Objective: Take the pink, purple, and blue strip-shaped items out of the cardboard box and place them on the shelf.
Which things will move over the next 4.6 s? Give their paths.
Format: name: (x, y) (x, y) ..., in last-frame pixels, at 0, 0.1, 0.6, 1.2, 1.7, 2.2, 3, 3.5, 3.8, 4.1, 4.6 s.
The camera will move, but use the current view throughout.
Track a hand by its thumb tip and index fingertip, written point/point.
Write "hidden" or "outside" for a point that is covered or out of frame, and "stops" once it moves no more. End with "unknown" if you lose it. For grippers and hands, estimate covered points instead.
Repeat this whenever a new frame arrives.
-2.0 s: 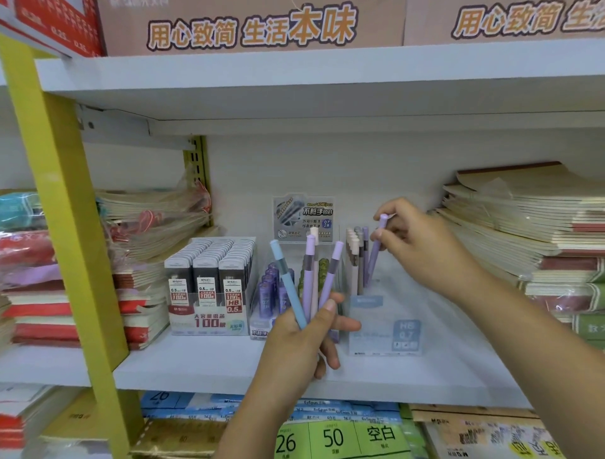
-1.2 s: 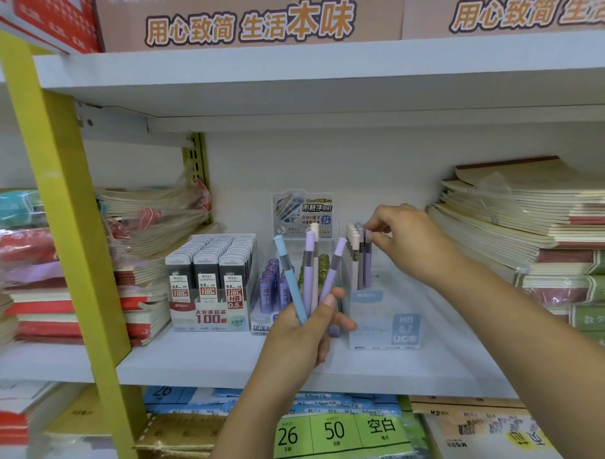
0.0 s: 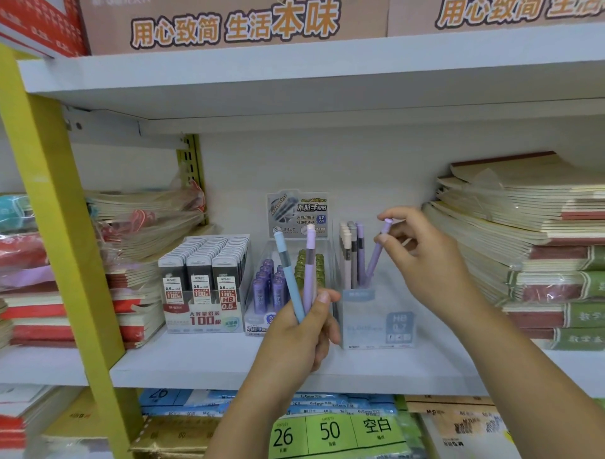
purple mechanical pencil: (376, 253) (373, 253) (373, 255) (365, 258) stops
pink mechanical pencil: hidden hidden hidden hidden (334, 267) (370, 247) (349, 261) stops
purple mechanical pencil: (309, 270) (310, 269) (310, 271) (311, 273) (326, 273) (308, 270) (314, 268) (340, 264) (398, 226) (376, 253) (375, 255)
blue mechanical pencil: (289, 275) (290, 276) (290, 278) (291, 279) (312, 277) (296, 277) (302, 276) (322, 272) (313, 277) stops
left hand: (322, 288)/(343, 298) (324, 289)/(342, 297) (322, 291)/(342, 299) (324, 291)/(344, 298) (345, 296)/(365, 303) (313, 287)/(332, 299) (315, 287)/(338, 293) (332, 287)/(355, 294) (322, 288)/(345, 297) (324, 291)/(347, 301) (324, 291)/(347, 301)
right hand: (379, 236)/(377, 221) (376, 238)/(376, 221) (372, 241)/(374, 222) (370, 249)/(365, 220) (334, 256)/(329, 221) (372, 229)/(381, 206) (352, 256)/(341, 234) (341, 243)/(341, 224) (411, 196)/(419, 180) (376, 240)/(379, 226) (373, 241)/(375, 223)

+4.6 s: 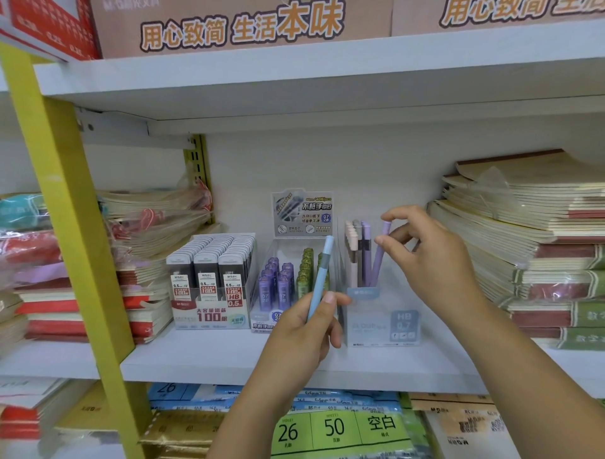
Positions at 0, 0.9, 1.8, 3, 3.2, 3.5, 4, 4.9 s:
blue mechanical pencil: (320, 277) (334, 265) (378, 249) (374, 255) hidden hidden hidden hidden
left hand: (329, 289)/(352, 299) (342, 278)/(364, 290) (364, 308)/(352, 264) (349, 315)/(339, 264) (303, 416)/(306, 376) outside outside outside
right hand: (377, 239)/(380, 221) (364, 233)/(355, 208) (379, 234)/(377, 221) (396, 212)/(384, 196) (410, 308)/(398, 295) outside outside outside

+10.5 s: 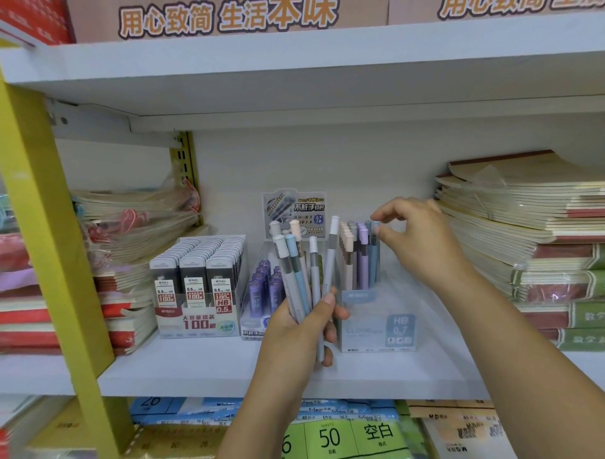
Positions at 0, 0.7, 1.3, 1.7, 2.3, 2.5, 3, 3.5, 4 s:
bunch of pastel mechanical pencils: (302, 276) (312, 275) (303, 277) (301, 276) (301, 276) (324, 278) (305, 274) stops
grey mechanical pencil: (331, 259) (367, 244) (386, 251) (385, 250) (380, 255) stops
grey mechanical pencil: hidden hidden hidden hidden (322, 273) (348, 279) (406, 237) (394, 252) (390, 255)
pink mechanical pencil: (302, 257) (317, 256) (307, 259) (306, 259) (308, 259) (333, 262) (308, 262) (303, 264) (303, 264)
blue mechanical pencil: (299, 275) (312, 274) (304, 277) (302, 276) (303, 276) (323, 277) (306, 278) stops
left hand: (327, 292)/(337, 292) (346, 294)/(353, 290) (331, 292)/(340, 286) (328, 292)/(339, 286) (335, 297)/(343, 283) (360, 305)/(368, 289) (330, 294)/(335, 301) (327, 295)/(330, 298) (327, 294)/(330, 298)
right hand: (375, 224)/(369, 217) (380, 208)/(386, 187) (386, 235)/(383, 218) (382, 225)/(383, 213) (384, 223)/(373, 207) (348, 250)/(339, 221) (405, 215)/(416, 197) (387, 235)/(395, 220) (387, 236)/(390, 220)

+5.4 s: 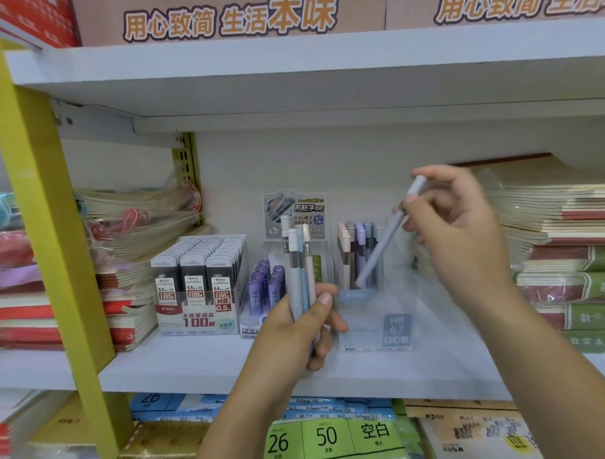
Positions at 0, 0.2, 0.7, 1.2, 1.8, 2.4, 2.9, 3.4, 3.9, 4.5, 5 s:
bunch of pastel mechanical pencils: (299, 272) (293, 270) (296, 269) (299, 273) (321, 273) (290, 271) (286, 272) (291, 273) (310, 271) (306, 270) (302, 270)
grey mechanical pencil: (389, 232) (400, 239) (389, 252) (388, 256) hidden hidden hidden hidden hidden hidden hidden
pink mechanical pencil: (309, 266) (303, 263) (306, 263) (310, 264) (338, 264) (370, 249) (360, 256) (348, 264) stops
blue mechanical pencil: (303, 275) (300, 274) (305, 272) (306, 276) (327, 275) (304, 271) (303, 271) (308, 272) (345, 258) (380, 252) (380, 258)
grey mechanical pencil: hidden hidden hidden hidden (320, 275) (295, 273) (293, 273) (296, 275) (318, 274) (315, 273) (311, 272)
grey mechanical pencil: hidden hidden hidden hidden hidden (283, 264) (282, 266) (285, 265) (311, 263) (296, 262) (291, 261)
left hand: (327, 292)/(340, 290) (318, 286)/(331, 286) (321, 290)/(333, 282) (321, 290)/(334, 282) (351, 292)/(359, 285) (311, 292)/(312, 298) (313, 290)/(305, 312) (317, 291)/(311, 311) (343, 299)/(347, 301) (326, 292)/(324, 310) (320, 292)/(322, 308)
right hand: (407, 196)/(412, 174) (402, 217)/(399, 197) (388, 235)/(389, 216) (389, 235)/(384, 221) (345, 243)/(339, 218) (373, 228)/(375, 209) (357, 242)/(365, 222) (350, 263)/(341, 241) (351, 237)/(349, 214) (384, 237)/(379, 220) (379, 236)/(385, 222)

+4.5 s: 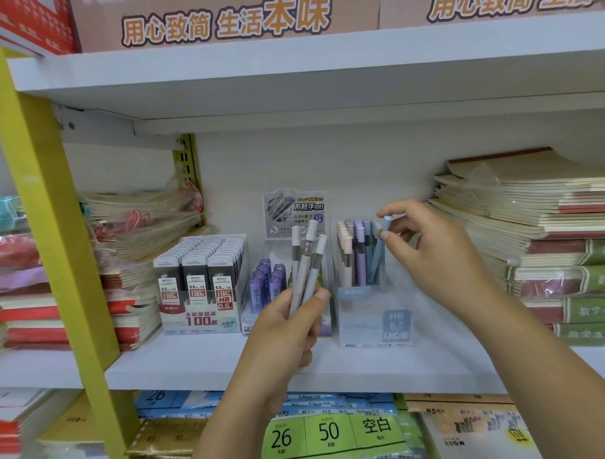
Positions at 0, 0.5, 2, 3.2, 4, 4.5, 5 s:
bunch of pastel mechanical pencils: (305, 268) (302, 268) (293, 266) (306, 269) (334, 269) (326, 268) (320, 269)
grey mechanical pencil: (314, 271) (310, 270) (404, 219) (391, 253) hidden hidden hidden
grey mechanical pencil: (295, 260) (291, 259) hidden hidden (344, 264) (385, 233) (378, 259)
left hand: (325, 290)/(324, 307) (319, 289)/(321, 305) (310, 284)/(331, 291) (316, 287)/(337, 295) (346, 303)/(369, 304) (314, 287)/(339, 290) (310, 284)/(332, 286)
right hand: (383, 234)/(377, 217) (378, 233)/(383, 219) (424, 180)/(436, 163) (387, 233)/(393, 220) (348, 242)/(344, 224) (395, 209)/(401, 192) (366, 237)/(371, 224)

